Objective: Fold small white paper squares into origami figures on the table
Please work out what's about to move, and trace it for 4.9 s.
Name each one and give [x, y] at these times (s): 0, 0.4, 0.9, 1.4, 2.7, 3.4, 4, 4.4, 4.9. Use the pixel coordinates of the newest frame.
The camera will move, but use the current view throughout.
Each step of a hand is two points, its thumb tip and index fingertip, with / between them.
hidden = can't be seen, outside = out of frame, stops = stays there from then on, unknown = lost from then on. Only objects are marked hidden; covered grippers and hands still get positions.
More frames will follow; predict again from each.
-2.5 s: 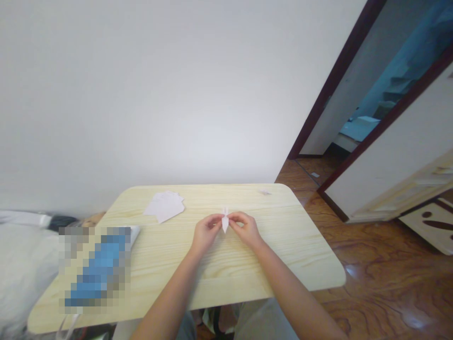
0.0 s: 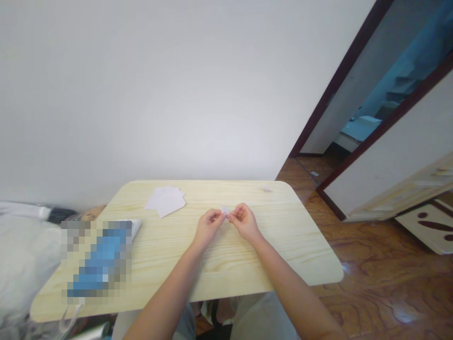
right hand: [227, 216]/[235, 214] [224, 218]/[230, 215] [228, 216]/[229, 212] [230, 217]/[228, 212] [228, 218]/[227, 216] [229, 216]/[230, 215] [231, 217]/[229, 212] [228, 219]/[227, 218] [230, 221]/[226, 222]

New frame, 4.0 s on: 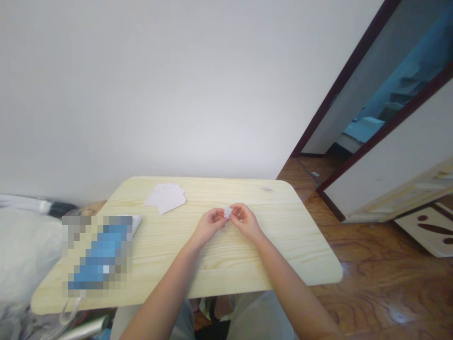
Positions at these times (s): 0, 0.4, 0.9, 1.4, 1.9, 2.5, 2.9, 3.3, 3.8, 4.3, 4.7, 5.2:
right hand: [231, 216]/[230, 210] [228, 217]/[228, 216] [231, 219]/[226, 220] [229, 216]/[227, 212] [230, 212]/[229, 214] [230, 215]/[225, 212] [233, 213]/[230, 205] [231, 215]/[230, 216] [230, 219]/[226, 221] [231, 215]/[229, 212] [231, 215]/[231, 218] [229, 216]/[230, 219]

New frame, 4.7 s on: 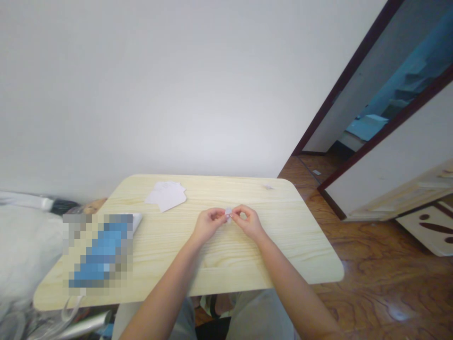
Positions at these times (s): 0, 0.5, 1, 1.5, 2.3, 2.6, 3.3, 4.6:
small folded white paper figure: [229, 213] [226, 215] [227, 220] stops

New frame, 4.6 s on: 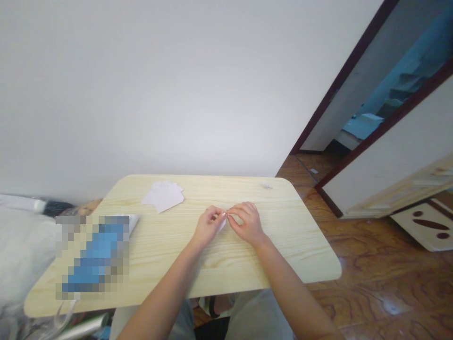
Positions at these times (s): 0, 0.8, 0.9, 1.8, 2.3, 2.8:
small folded white paper figure: [223, 222] [224, 223] [224, 223] [228, 210] stops
right hand: [230, 216]/[228, 214] [230, 215]/[229, 216] [231, 214]/[230, 216] [234, 205]/[232, 212] stops

